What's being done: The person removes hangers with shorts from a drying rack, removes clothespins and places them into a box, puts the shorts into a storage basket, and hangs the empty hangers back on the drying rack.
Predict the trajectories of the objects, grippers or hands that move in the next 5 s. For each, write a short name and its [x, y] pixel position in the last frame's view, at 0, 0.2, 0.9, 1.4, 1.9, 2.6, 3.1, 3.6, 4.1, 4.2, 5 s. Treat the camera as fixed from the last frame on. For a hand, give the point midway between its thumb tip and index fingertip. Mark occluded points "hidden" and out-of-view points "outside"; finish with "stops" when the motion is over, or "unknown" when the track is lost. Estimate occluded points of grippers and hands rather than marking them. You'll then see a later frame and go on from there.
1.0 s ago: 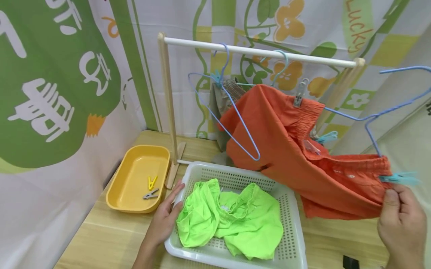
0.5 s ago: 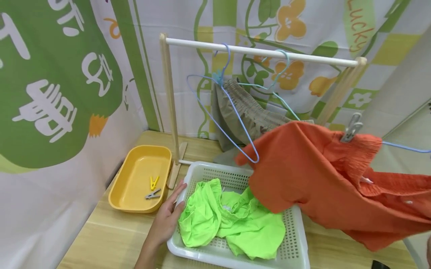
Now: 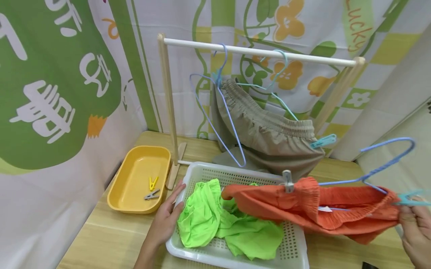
orange shorts: [310, 211] [292, 212] [236, 205] [211, 196] [240, 202] [248, 213] [245, 216] [244, 218] stops
blue wire hanger: [360, 185] [325, 183] [254, 150] [223, 144] [261, 158] [260, 174] [248, 177] [246, 179] stops
gray clothespin: [288, 182] [256, 186] [192, 144] [160, 140] [203, 152] [203, 174] [198, 180] [196, 183] [192, 180] [191, 181] [148, 180]
teal clothespin: [411, 200] [381, 193] [312, 166] [280, 162] [317, 178] [315, 189] [303, 190] [300, 190] stops
left hand: [189, 192] [188, 192] [185, 198] [184, 206] [188, 197] [189, 176] [201, 179] [197, 186] [190, 180] [189, 182] [154, 180]
right hand: [396, 201] [369, 195] [307, 176] [280, 174] [312, 183] [312, 194] [304, 197] stops

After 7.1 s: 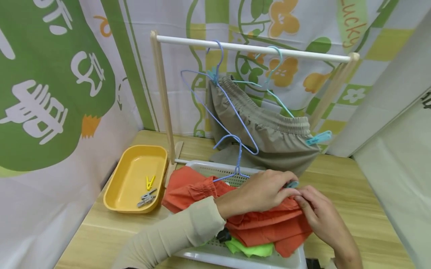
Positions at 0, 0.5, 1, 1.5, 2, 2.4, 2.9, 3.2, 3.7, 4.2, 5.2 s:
orange shorts: [241, 220] [241, 220] [242, 219] [240, 216] [239, 216] [238, 216] [240, 214] [242, 213] [242, 213] [241, 213] [247, 207]
blue wire hanger: [237, 176] [237, 176] [239, 163] [239, 179] [239, 178] [239, 178] [241, 179] [243, 178] [239, 181] [238, 182] [220, 169]
teal clothespin: [292, 185] [291, 192] [273, 182] [168, 165] [136, 185] [139, 201] stops
left hand: [300, 187] [297, 186] [279, 183] [174, 167] [143, 184] [155, 184] [187, 193] [190, 195] [201, 194] [210, 189] [189, 180]
right hand: [295, 197] [295, 197] [294, 196] [295, 197] [296, 197] [295, 197] [299, 196] [302, 197] [299, 197] [299, 197] [316, 199]

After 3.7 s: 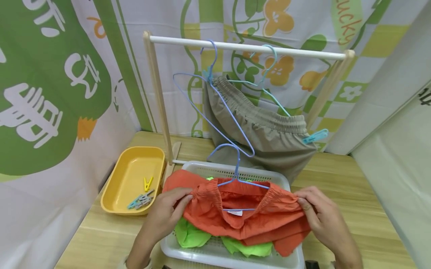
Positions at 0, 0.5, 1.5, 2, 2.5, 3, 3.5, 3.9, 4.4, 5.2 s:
orange shorts: [239, 214] [238, 213] [244, 208] [244, 205] [238, 214] [234, 214] [234, 215] [235, 215] [233, 212] [237, 216]
blue wire hanger: [236, 182] [235, 183] [217, 169] [217, 167] [227, 179] [237, 190] [249, 190] [272, 186] [295, 183] [370, 140]
left hand: [198, 195] [207, 190] [185, 181] [183, 180] [192, 187] [203, 192] [205, 192] [194, 193] [200, 217] [207, 230]
right hand: [297, 196] [296, 197] [314, 198] [309, 200] [310, 197] [299, 207] [312, 211] [337, 211] [368, 212] [403, 203]

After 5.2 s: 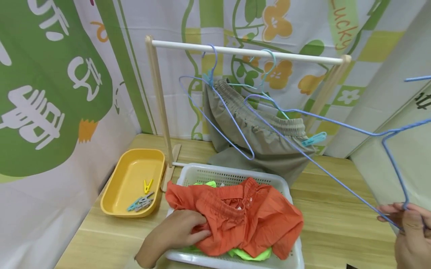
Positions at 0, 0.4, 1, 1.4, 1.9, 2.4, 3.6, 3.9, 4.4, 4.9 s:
blue wire hanger: [367, 142] [327, 126] [279, 108] [263, 97] [252, 98] [246, 101] stops
left hand: [207, 232] [197, 202] [202, 212] [209, 219] [206, 209] [193, 192] [187, 189] [186, 188] stops
right hand: [400, 205] [374, 184] [328, 157] [309, 143] [295, 138] [286, 144] [316, 145] [307, 150] [309, 154] [320, 154]

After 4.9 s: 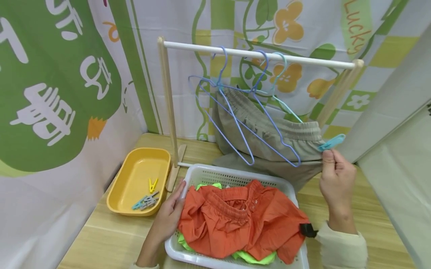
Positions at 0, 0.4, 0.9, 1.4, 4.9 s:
gray-khaki shorts: [267, 140] [277, 140] [300, 146] [314, 156] [254, 202]
mint green wire hanger: [272, 96] [288, 91] [324, 90] [342, 107] [256, 161]
teal clothespin: [220, 84] [233, 80] [256, 73] [266, 88] [170, 176]
teal clothespin: [332, 143] [348, 143] [392, 156] [414, 175] [346, 194]
left hand: [189, 188] [189, 188] [189, 188] [189, 188] [174, 186]
right hand: [329, 159] [340, 157] [374, 167] [400, 183] [342, 205]

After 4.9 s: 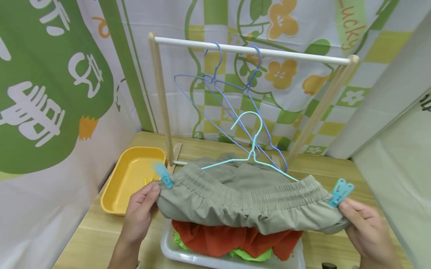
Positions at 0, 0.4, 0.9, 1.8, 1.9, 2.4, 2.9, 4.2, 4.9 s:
mint green wire hanger: [251, 160] [250, 174] [247, 179] [252, 184] [251, 180] [249, 181] [248, 181] [240, 180] [238, 183]
teal clothespin: [164, 176] [175, 188] [173, 196] [161, 189] [152, 186] [132, 188] [135, 196] [139, 204] [139, 204]
teal clothespin: [341, 193] [329, 201] [322, 203] [332, 201] [332, 199] [330, 199] [329, 199] [321, 197] [320, 197]
left hand: [168, 186] [177, 201] [177, 195] [160, 187] [154, 185] [139, 187] [142, 193] [282, 202] [327, 198]
right hand: [337, 201] [325, 210] [322, 214] [327, 208] [329, 207] [327, 205] [327, 205] [321, 206] [317, 206]

